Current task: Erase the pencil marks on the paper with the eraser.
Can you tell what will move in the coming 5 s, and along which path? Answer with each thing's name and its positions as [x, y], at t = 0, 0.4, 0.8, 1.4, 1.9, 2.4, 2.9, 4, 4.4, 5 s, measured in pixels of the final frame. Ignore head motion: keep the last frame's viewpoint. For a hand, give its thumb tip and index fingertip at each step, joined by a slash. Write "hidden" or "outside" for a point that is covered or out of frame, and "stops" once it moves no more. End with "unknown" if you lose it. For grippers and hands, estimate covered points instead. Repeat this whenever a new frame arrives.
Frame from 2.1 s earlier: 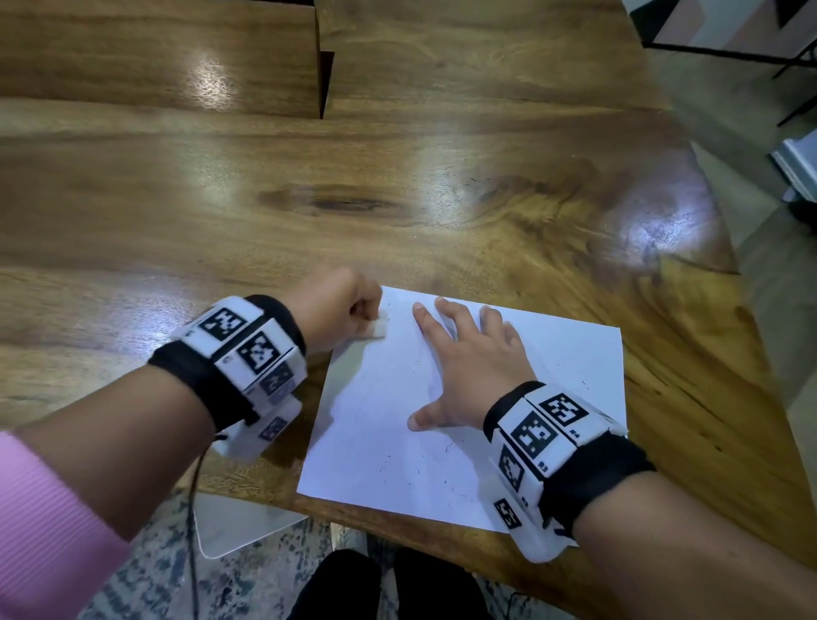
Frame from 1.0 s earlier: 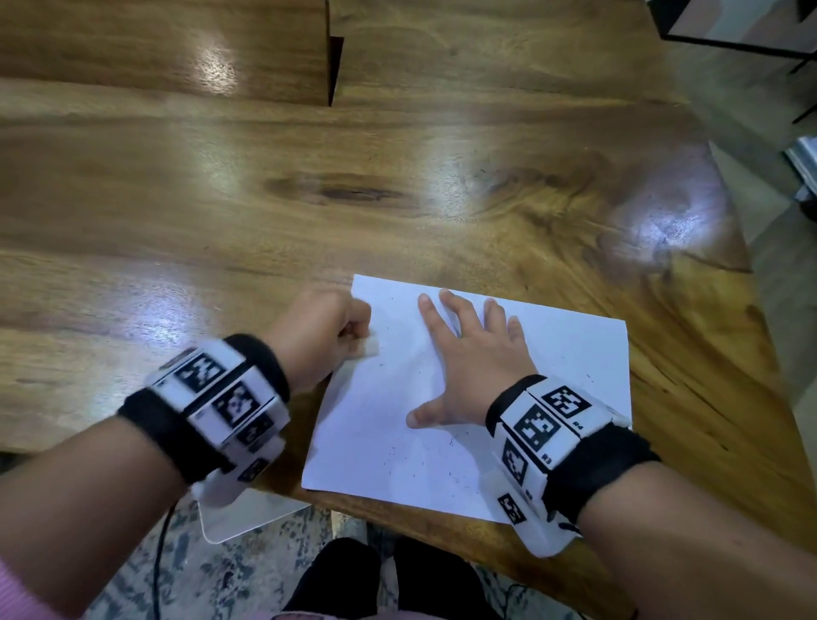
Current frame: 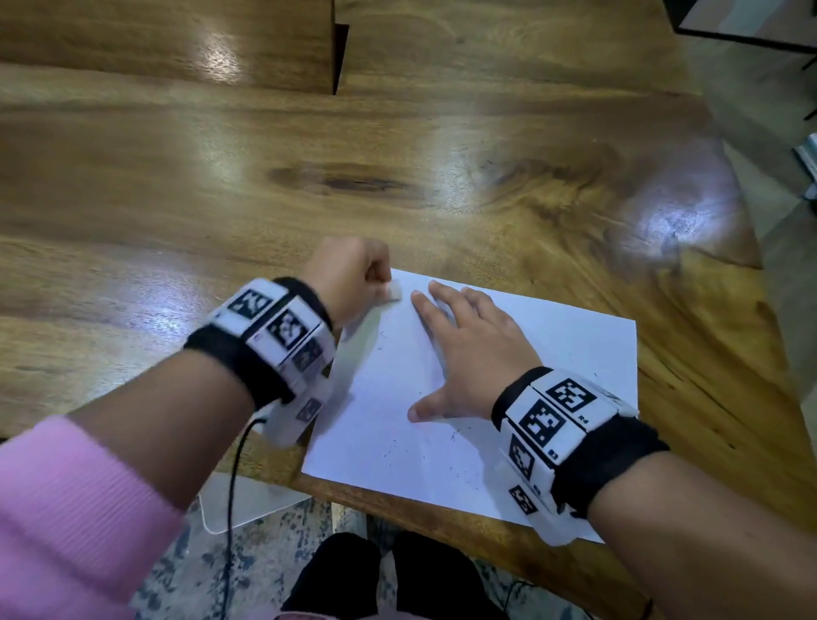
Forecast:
small white eraser: [389, 293] [376, 321] [385, 339] [391, 343] [383, 360] [387, 347] [388, 352] [375, 399] [347, 430] [396, 383]
left hand: [396, 293]/[387, 285] [387, 323]/[375, 316] [394, 337]/[382, 331] [400, 335]/[389, 331] [391, 351]/[378, 351] [390, 338]/[384, 337] [393, 344]/[384, 346] [380, 398]/[361, 397] [342, 423]/[337, 427] [397, 377]/[393, 371]
right hand: [404, 409]/[414, 281] [403, 409]/[413, 282] [404, 409]/[414, 281] [403, 407]/[415, 280] [404, 408]/[415, 281] [403, 411]/[431, 275] stops

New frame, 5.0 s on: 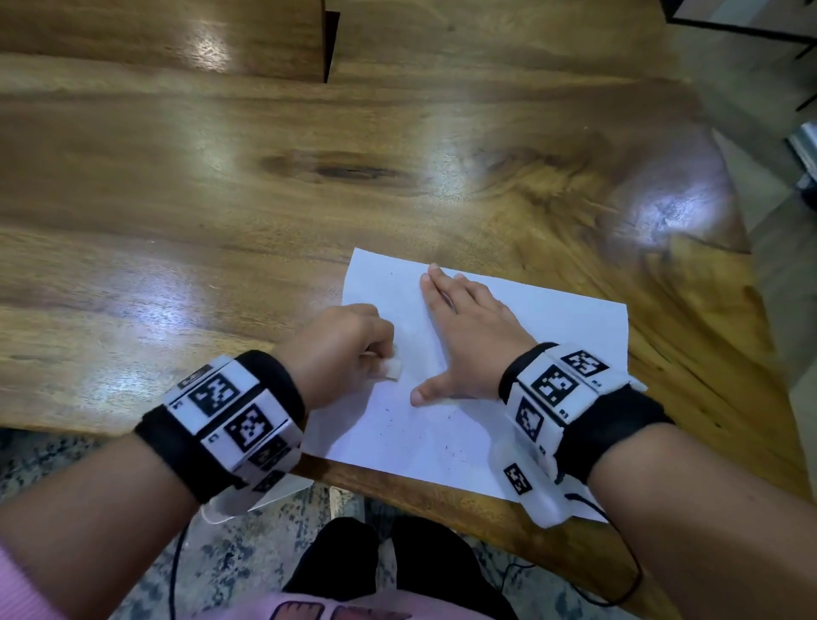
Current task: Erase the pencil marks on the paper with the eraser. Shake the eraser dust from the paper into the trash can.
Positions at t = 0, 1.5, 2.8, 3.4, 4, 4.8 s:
small white eraser: [389, 368] [433, 390] [418, 232] stops
white sheet of paper: [467, 378] [467, 378] [467, 378] [475, 380] [472, 378] [477, 358]
left hand: [390, 362]/[386, 356] [420, 379]/[420, 386] [392, 209]/[402, 207] [383, 326]/[337, 316] [363, 331]/[318, 292] [341, 340]/[335, 344]
right hand: [406, 398]/[423, 267] [432, 405]/[422, 269] [498, 360]/[506, 294] [565, 359]/[639, 343] [574, 350]/[592, 316] [596, 323]/[602, 300]

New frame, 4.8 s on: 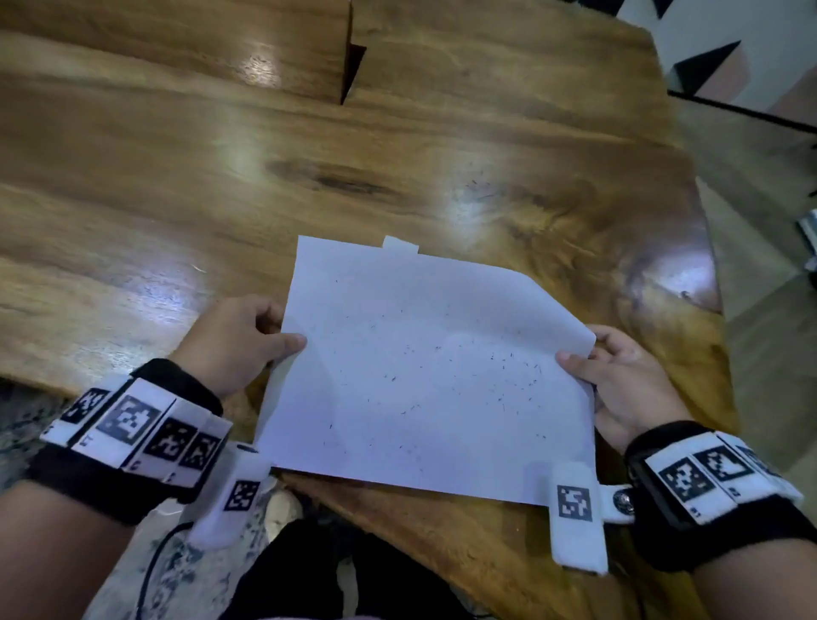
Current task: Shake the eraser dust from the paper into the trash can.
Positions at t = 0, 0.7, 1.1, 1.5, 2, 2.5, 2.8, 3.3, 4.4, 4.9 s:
white sheet of paper: [431, 371] [113, 409] outside outside [91, 551] [138, 535] [122, 521] [123, 510] [115, 522] [158, 525]
left hand: [306, 335]/[298, 337] outside unknown
right hand: [556, 356]/[565, 335] [270, 334]/[268, 301] [114, 426]/[85, 405] [100, 466]/[75, 453] [174, 464]/[152, 432] [229, 451]/[214, 440] [131, 509]/[135, 480] [156, 490]/[167, 467] [181, 499]/[196, 490] [214, 482]/[234, 467]

